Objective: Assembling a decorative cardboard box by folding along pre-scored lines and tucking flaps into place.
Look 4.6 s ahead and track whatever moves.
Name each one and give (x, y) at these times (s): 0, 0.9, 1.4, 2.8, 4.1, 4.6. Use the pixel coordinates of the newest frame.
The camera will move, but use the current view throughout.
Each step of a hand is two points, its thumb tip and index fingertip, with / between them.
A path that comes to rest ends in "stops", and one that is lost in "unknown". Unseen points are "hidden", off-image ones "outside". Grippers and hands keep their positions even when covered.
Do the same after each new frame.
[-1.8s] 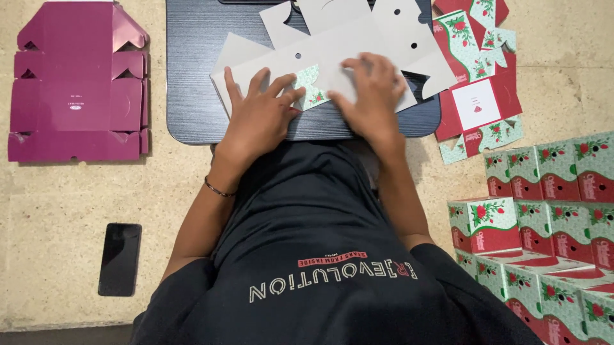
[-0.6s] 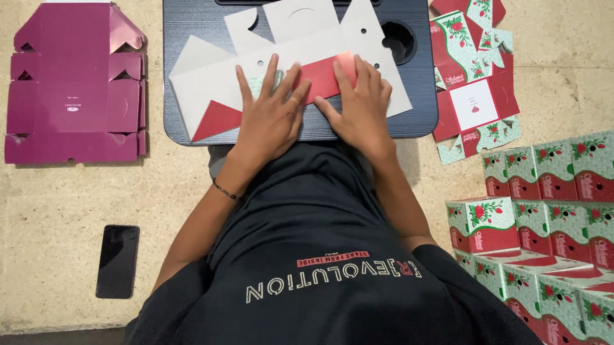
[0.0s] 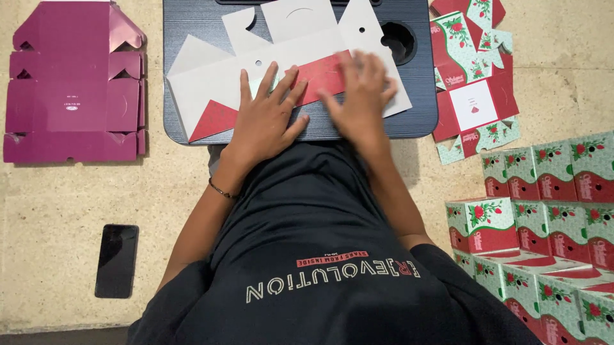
red and mint floral cardboard box: (290, 67) (272, 76) (261, 84) (249, 92) (300, 53) (300, 53)
left hand: (309, 116)/(305, 80) (296, 119)/(286, 94) (304, 102)/(300, 79) (323, 114)/(329, 79) (311, 116)/(306, 77) (305, 124)/(311, 105)
right hand: (318, 91)/(340, 54) (382, 144)/(382, 91) (353, 80)/(362, 77) (347, 86)/(356, 53) (365, 84)/(380, 69) (327, 116)/(325, 103)

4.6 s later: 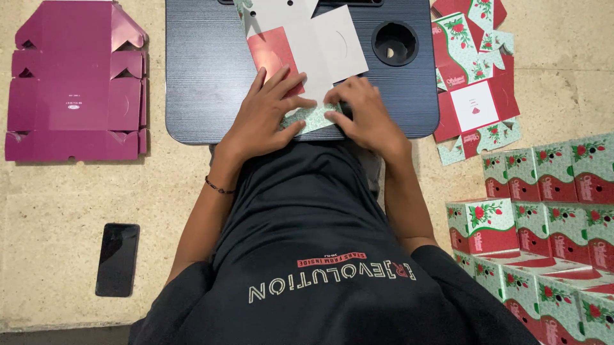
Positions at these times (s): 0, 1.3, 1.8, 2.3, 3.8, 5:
red and mint floral cardboard box: (302, 53) (302, 53) (302, 53) (303, 53) (336, 67) (329, 60)
left hand: (307, 124)/(313, 105) (306, 118)/(310, 110) (306, 117)/(309, 111) (306, 117)/(309, 112) (281, 85)/(298, 80) (292, 101)/(298, 91)
right hand: (328, 116)/(327, 103) (329, 88)/(350, 93) (327, 91)/(352, 95) (327, 92)/(351, 95) (289, 117)/(297, 98) (313, 92)/(333, 54)

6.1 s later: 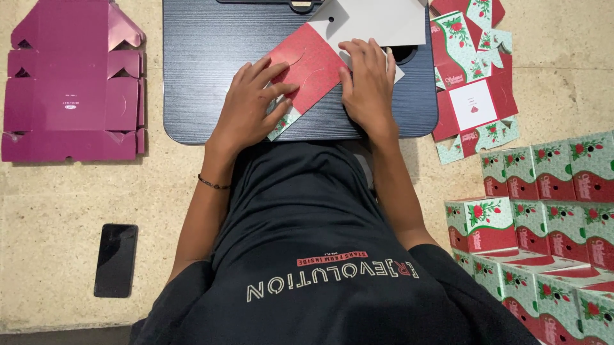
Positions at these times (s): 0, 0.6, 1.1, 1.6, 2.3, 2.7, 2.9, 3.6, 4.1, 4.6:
red and mint floral cardboard box: (328, 59) (330, 59) (325, 78) (314, 80) (310, 77) stops
left hand: (291, 101)/(296, 90) (304, 134)/(294, 95) (259, 136)/(268, 110) (294, 107)/(289, 73) (307, 106)/(303, 80) (311, 114)/(305, 85) stops
right hand: (345, 69)/(341, 48) (349, 68)/(360, 47) (364, 145)/(356, 100) (362, 134)/(351, 125) (335, 97)/(349, 53) (329, 101)/(347, 57) (346, 89)/(356, 47) (336, 95)/(354, 43) (331, 98)/(354, 43) (357, 103)/(364, 63)

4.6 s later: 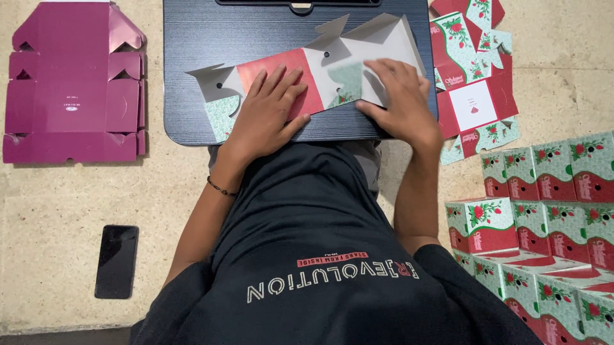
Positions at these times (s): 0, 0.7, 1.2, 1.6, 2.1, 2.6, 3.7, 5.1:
red and mint floral cardboard box: (309, 79) (299, 86) (286, 92) (280, 94) (278, 93) (278, 94) (277, 93) (308, 75)
left hand: (310, 116)/(305, 87) (304, 127)/(295, 99) (325, 106)/(281, 67) (308, 105)/(269, 64) (306, 104)/(266, 56) (307, 105)/(269, 58) (304, 105)/(268, 62) (258, 87)/(234, 56)
right hand: (357, 105)/(364, 66) (390, 81)/(388, 73) (354, 89)/(357, 83) (357, 106)/(370, 63) (333, 113)/(350, 57) (329, 111)/(348, 50) (371, 93)/(395, 49) (380, 98)/(393, 73)

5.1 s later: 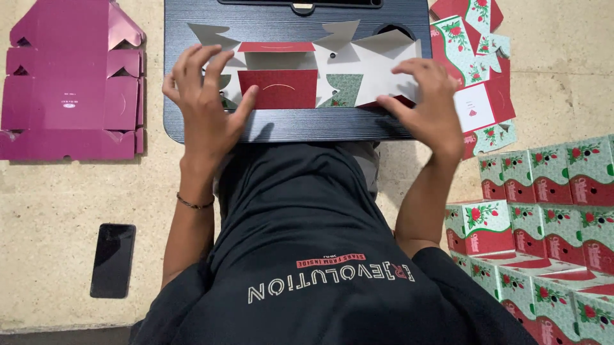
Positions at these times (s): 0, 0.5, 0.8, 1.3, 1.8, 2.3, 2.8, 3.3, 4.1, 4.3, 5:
red and mint floral cardboard box: (307, 75) (310, 72) (311, 72) (317, 75) (319, 82) (318, 81) (317, 80) (315, 81) (326, 66) (325, 63) (311, 59)
left hand: (256, 85)/(232, 54) (232, 89)/(175, 43) (222, 115)/(220, 111) (259, 100)/(252, 98) (273, 101)/(273, 105) (281, 99)/(283, 101) (281, 103)/(281, 104) (283, 94)/(283, 95) (299, 91)/(302, 96) (304, 94)/(305, 97) (301, 91)/(303, 91)
right hand: (379, 98)/(392, 74) (363, 87)/(363, 83) (328, 91)/(337, 67) (298, 100)/(290, 98) (299, 101)/(292, 99) (305, 96)/(293, 95) (301, 100)/(286, 99) (334, 118)/(340, 81) (366, 86)/(366, 87) (342, 83)/(343, 79) (314, 87)/(309, 85)

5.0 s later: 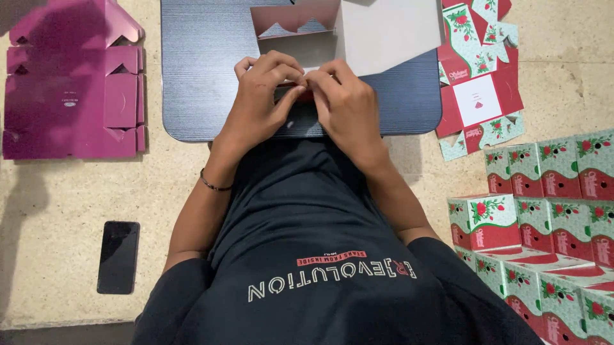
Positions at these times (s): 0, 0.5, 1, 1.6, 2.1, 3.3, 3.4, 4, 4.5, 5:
red and mint floral cardboard box: (312, 53) (315, 53) (315, 44) (307, 49) (305, 45) (291, 65) (286, 69) (286, 66) (309, 59) (306, 66)
left hand: (301, 86)/(303, 85) (226, 61)/(233, 59) (283, 59)/(283, 56) (285, 71)/(285, 70) (287, 65)/(285, 69) (239, 36)/(246, 49) (230, 25)/(229, 25) unknown
right hand: (315, 82)/(309, 79) (349, 51)/(347, 42) (318, 66)/(326, 69) (300, 68)/(301, 75) (320, 81)/(327, 75) (314, 92)/(309, 101) (362, 42)/(378, 61) outside/(381, 12) (361, 41)/(374, 62) (344, 61)/(366, 82)

